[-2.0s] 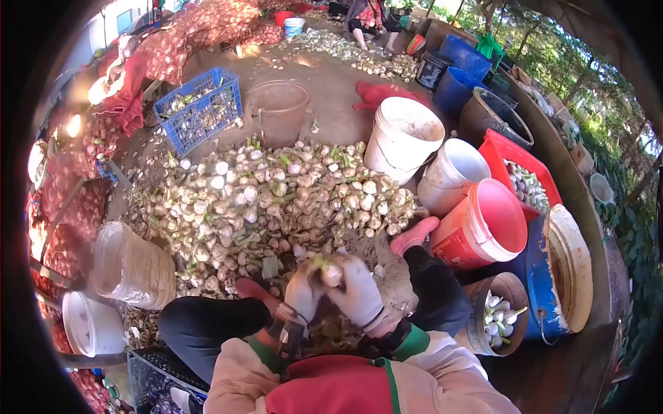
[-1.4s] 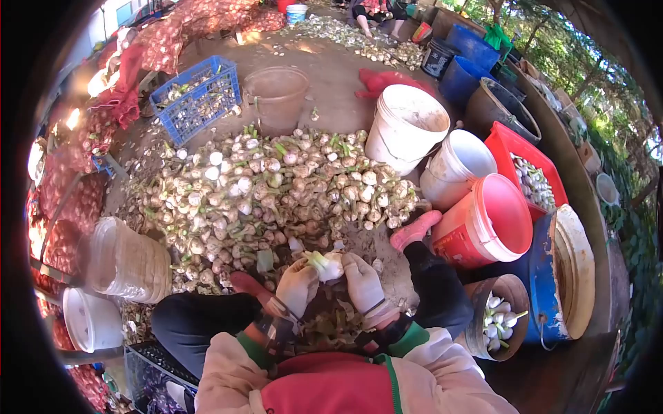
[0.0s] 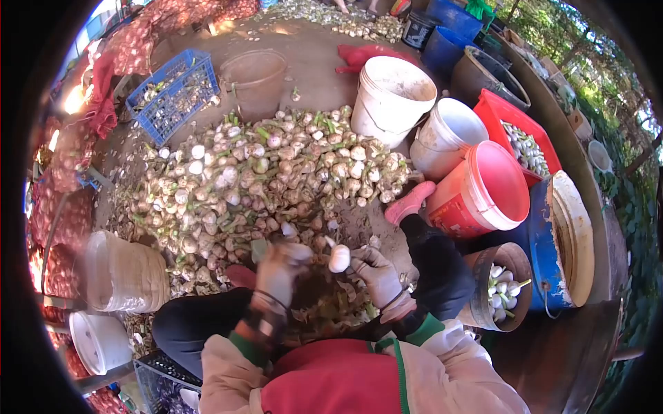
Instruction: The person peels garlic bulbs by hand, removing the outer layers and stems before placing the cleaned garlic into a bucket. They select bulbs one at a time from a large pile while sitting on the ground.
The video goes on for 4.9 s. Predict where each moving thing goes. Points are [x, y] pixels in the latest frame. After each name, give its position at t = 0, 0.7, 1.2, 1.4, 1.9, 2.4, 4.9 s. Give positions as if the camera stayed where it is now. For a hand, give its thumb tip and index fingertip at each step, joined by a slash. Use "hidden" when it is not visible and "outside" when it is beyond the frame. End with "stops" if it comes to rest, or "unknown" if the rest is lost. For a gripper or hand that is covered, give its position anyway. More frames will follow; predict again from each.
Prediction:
garlic bulb: hidden hidden hidden [368, 203] [295, 263] [322, 259] [473, 161]
left hand: [298, 254]/[297, 244] [361, 291]/[363, 284] [338, 270]/[338, 271] [331, 251]/[333, 251] [277, 246]/[287, 247] [303, 258]/[314, 262] [376, 240]/[374, 242]
right hand: [354, 260]/[348, 256] [510, 251]/[514, 250] [374, 192]/[376, 184] [365, 204]/[371, 202] [303, 261]/[315, 268] [329, 269]/[327, 242] [481, 171]/[482, 167]

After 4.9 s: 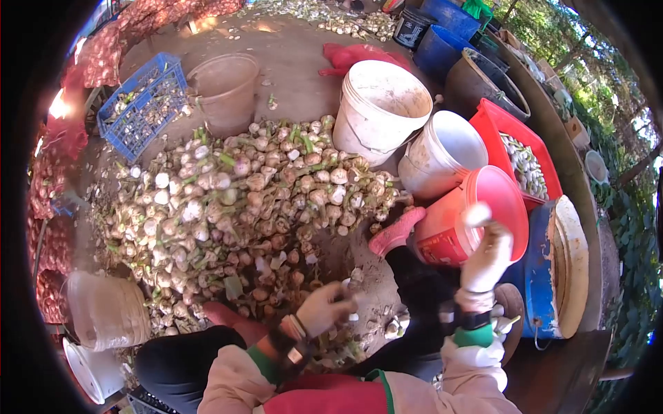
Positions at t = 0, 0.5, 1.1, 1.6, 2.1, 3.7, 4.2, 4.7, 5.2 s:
garlic bulb: hidden [374, 223] [261, 324] [293, 338] [313, 327] [331, 325] [332, 360] [343, 320] [518, 233]
left hand: [354, 305]/[352, 304] [299, 301]/[300, 296] [251, 309]/[260, 302] [258, 336]/[271, 336] [318, 353]/[327, 348] [263, 336]/[261, 326] [293, 369]/[284, 346] [275, 327]/[278, 315] [332, 330]/[330, 315]
right hand: [485, 228]/[486, 224] [371, 223]/[376, 214] [266, 338]/[284, 343] [289, 353]/[288, 328] [322, 306]/[313, 303] [351, 320]/[347, 311] [332, 359]/[323, 342] [346, 326]/[346, 309] [506, 240]/[524, 230]

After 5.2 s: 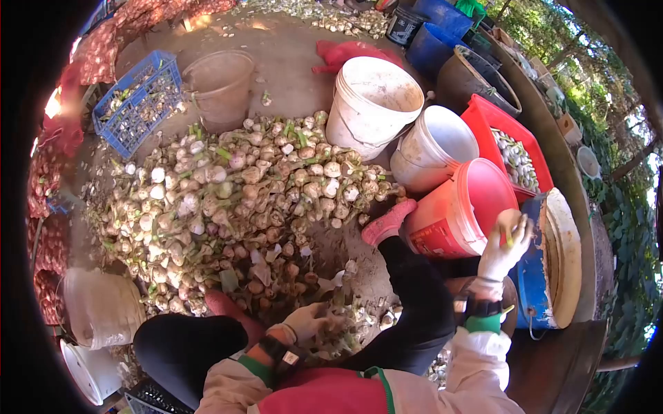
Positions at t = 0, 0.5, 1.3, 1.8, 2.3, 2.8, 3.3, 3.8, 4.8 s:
garlic bulb: hidden [369, 182] [291, 301] [305, 328] [321, 312] [316, 332] [329, 338] [279, 323] [436, 220]
left hand: [328, 319]/[326, 305] [305, 284]/[304, 294] [273, 291]/[282, 283] [263, 314]/[283, 312] [316, 337]/[328, 327] [284, 330]/[283, 306] [329, 351]/[323, 320] [275, 345]/[268, 337] [325, 318]/[325, 307]
right hand: [498, 227]/[515, 217] [362, 183]/[380, 170] [301, 306]/[310, 311] [305, 342]/[309, 314] [326, 302]/[329, 284] [323, 321]/[311, 313] [339, 329]/[341, 330] [301, 318]/[300, 320] [455, 235]/[454, 227]

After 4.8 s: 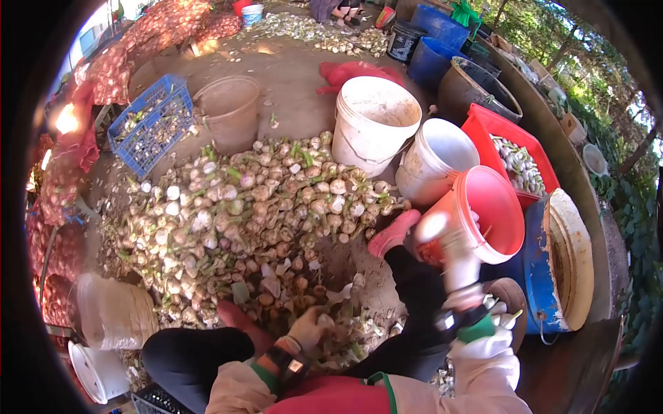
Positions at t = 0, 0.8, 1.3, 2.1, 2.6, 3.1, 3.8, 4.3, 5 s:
garlic bulb: hidden [292, 270] [251, 312] [307, 313] [303, 338] [325, 342] [358, 353] [456, 320] hidden
left hand: [330, 326]/[331, 316] [288, 270]/[296, 267] [233, 296]/[247, 294] [305, 332]/[313, 323] [286, 350]/[283, 320] [300, 336]/[299, 329] [290, 336]/[301, 327] [343, 346]/[345, 342] [292, 290]/[297, 289]
right hand: [451, 240]/[451, 232] [303, 268]/[297, 260] [277, 349]/[289, 348] [309, 327]/[320, 300] [304, 334]/[300, 321] [341, 352]/[347, 347] [372, 363]/[365, 355] [472, 333]/[471, 330] [321, 223]/[330, 222]

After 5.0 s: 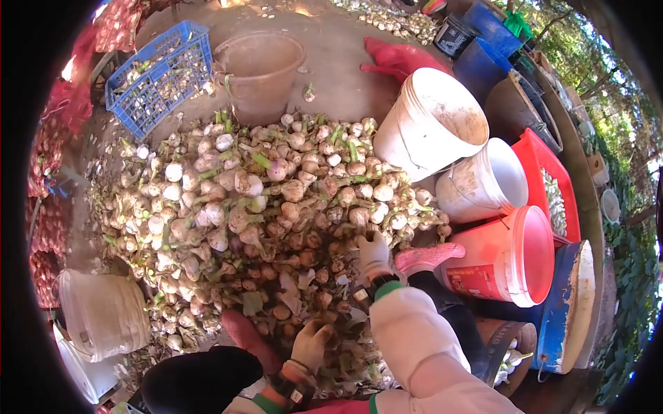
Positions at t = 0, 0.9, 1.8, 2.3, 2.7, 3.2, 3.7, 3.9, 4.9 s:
garlic bulb: [367, 236] [342, 383] [393, 412] [365, 398] [462, 327] hidden hidden hidden hidden
garlic bulb: hidden hidden hidden hidden hidden [416, 225] [352, 318] [340, 373] outside
left hand: [326, 323]/[330, 319] [310, 368]/[332, 362] outside/[369, 411] [348, 403]/[351, 389] [332, 367]/[339, 358] [351, 348]/[346, 353] [331, 328]/[344, 322] [313, 356]/[330, 356] [362, 404]/[368, 403]
right hand: [361, 236]/[370, 235] outside/[385, 409] [413, 393]/[384, 400] [390, 408]/[385, 397] [480, 339]/[482, 332] [410, 227]/[422, 223] [368, 311]/[365, 302] [369, 372]/[375, 371] outside

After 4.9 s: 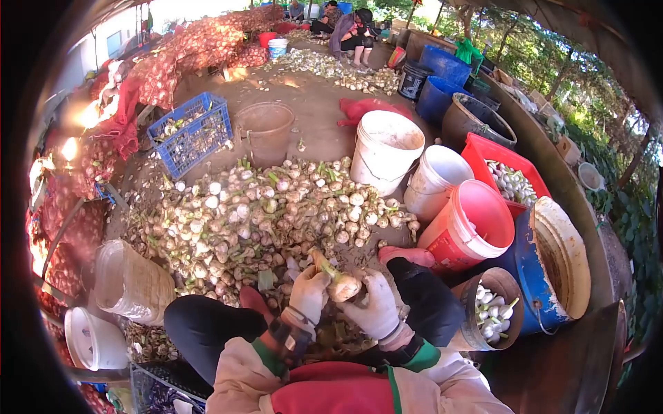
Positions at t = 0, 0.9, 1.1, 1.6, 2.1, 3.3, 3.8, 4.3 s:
garlic bulb: [344, 287] [342, 287] [346, 289] [329, 274] [358, 280] [362, 283] [315, 281] [333, 286]
left hand: [328, 275]/[332, 276] [338, 302]/[336, 293] [344, 312]/[344, 308] [316, 287]/[322, 285] [325, 325]/[314, 303] [355, 291]/[355, 270] [299, 286]/[298, 283] [324, 285]/[321, 279]
right hand: [347, 301]/[354, 271] [359, 273]/[342, 278] [356, 257]/[342, 272] [331, 301]/[338, 266] [357, 280]/[361, 278] [374, 281]/[363, 281] [332, 273]/[324, 273] [337, 283]/[332, 278]

